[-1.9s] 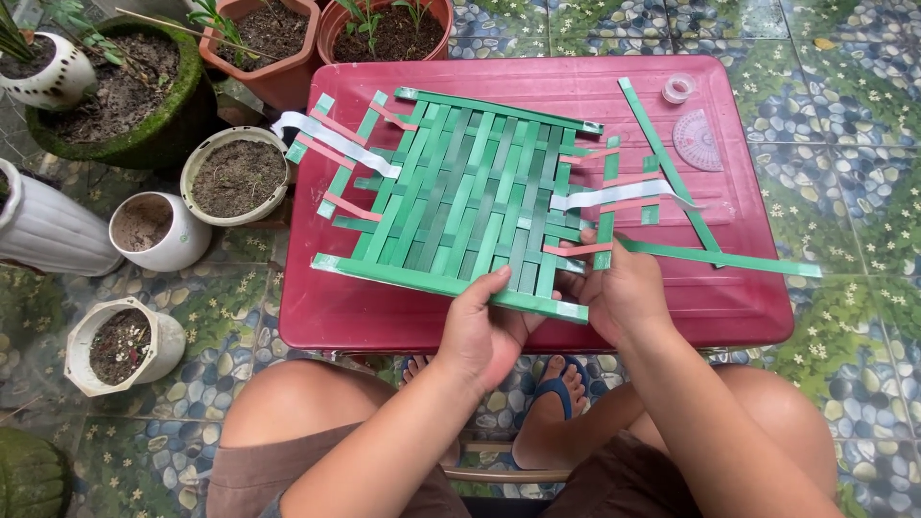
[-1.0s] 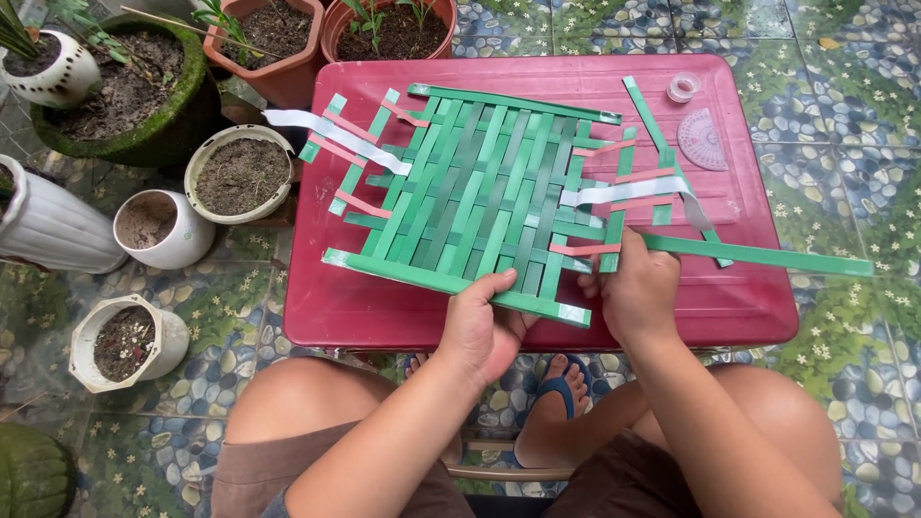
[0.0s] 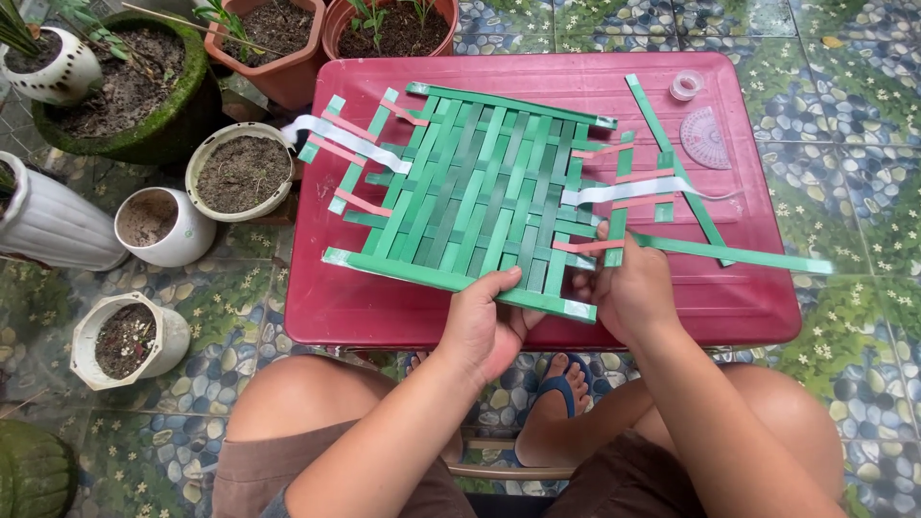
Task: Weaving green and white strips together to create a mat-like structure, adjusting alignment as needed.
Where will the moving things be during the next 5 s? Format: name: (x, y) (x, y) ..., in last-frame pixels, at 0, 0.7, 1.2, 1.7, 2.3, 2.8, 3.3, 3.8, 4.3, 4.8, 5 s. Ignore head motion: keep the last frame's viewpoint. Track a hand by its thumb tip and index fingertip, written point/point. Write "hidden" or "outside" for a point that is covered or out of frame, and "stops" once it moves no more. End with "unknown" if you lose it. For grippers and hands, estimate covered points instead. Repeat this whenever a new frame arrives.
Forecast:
long green weaving strip: (712, 252) (682, 251) (684, 249) (690, 244) (685, 246) (721, 292) (652, 283) (643, 271) (640, 271) (650, 265) (648, 263)
left hand: (520, 271)/(515, 261) (527, 272)/(525, 265) (478, 252)/(495, 247) (487, 260)/(498, 251) (492, 256)/(498, 250) (483, 261)/(489, 247) (490, 265)/(489, 249) (495, 263)/(490, 247) (491, 262)/(490, 244) (482, 258)/(486, 246) (482, 259)/(485, 248)
right hand: (602, 219)/(593, 256) (587, 216)/(574, 246) (583, 221)/(568, 248) (601, 218)/(573, 241) (605, 219)/(566, 242) (584, 271)/(555, 257) (525, 261)/(505, 225) (528, 255)/(507, 224) (525, 254)/(505, 220) (644, 358)/(630, 393) (614, 320)/(594, 336)

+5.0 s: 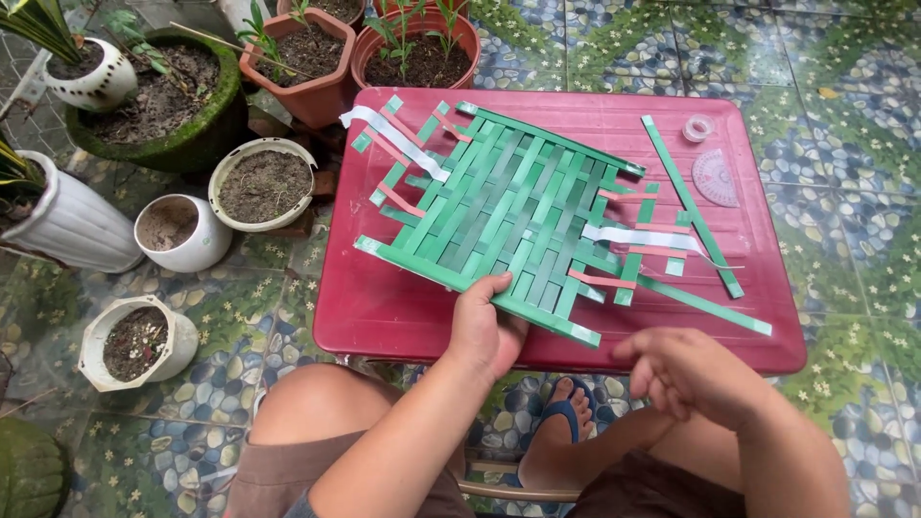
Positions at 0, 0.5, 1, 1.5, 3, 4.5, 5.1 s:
long green weaving strip: (669, 291) (676, 296) (674, 293) (673, 291) (679, 290) (662, 282) (641, 289)
left hand: (510, 278)/(513, 268) (481, 246)/(500, 249) (495, 261)/(497, 270) (499, 265)/(501, 268) (497, 264)/(498, 264) (508, 278)/(516, 271) (506, 275)/(509, 271)
right hand: (635, 343)/(613, 359) (673, 282)/(651, 289) (665, 277)/(637, 280) (660, 278)/(638, 284) (675, 273)/(647, 278) (512, 272)/(517, 237) (509, 283)/(517, 232)

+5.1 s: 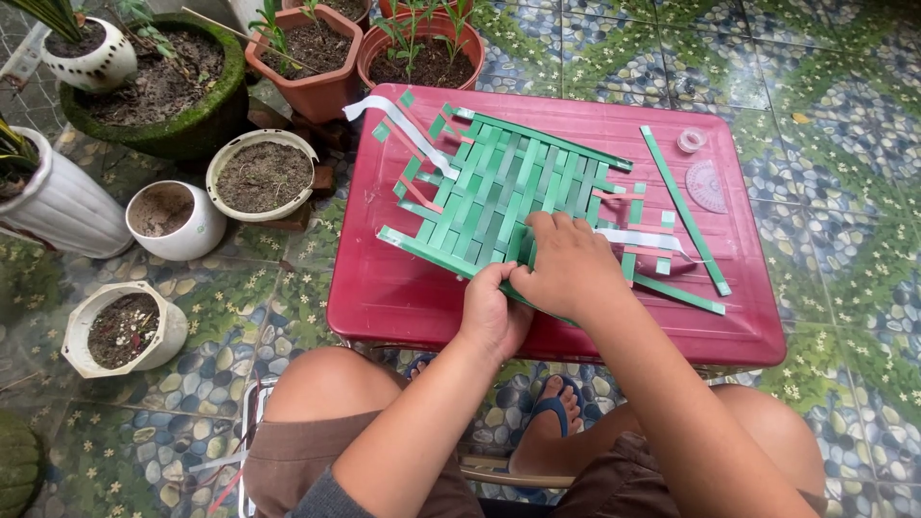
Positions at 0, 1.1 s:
long green weaving strip: (643, 282) (675, 269)
right hand: (523, 271)/(530, 225) (681, 261)/(662, 261)

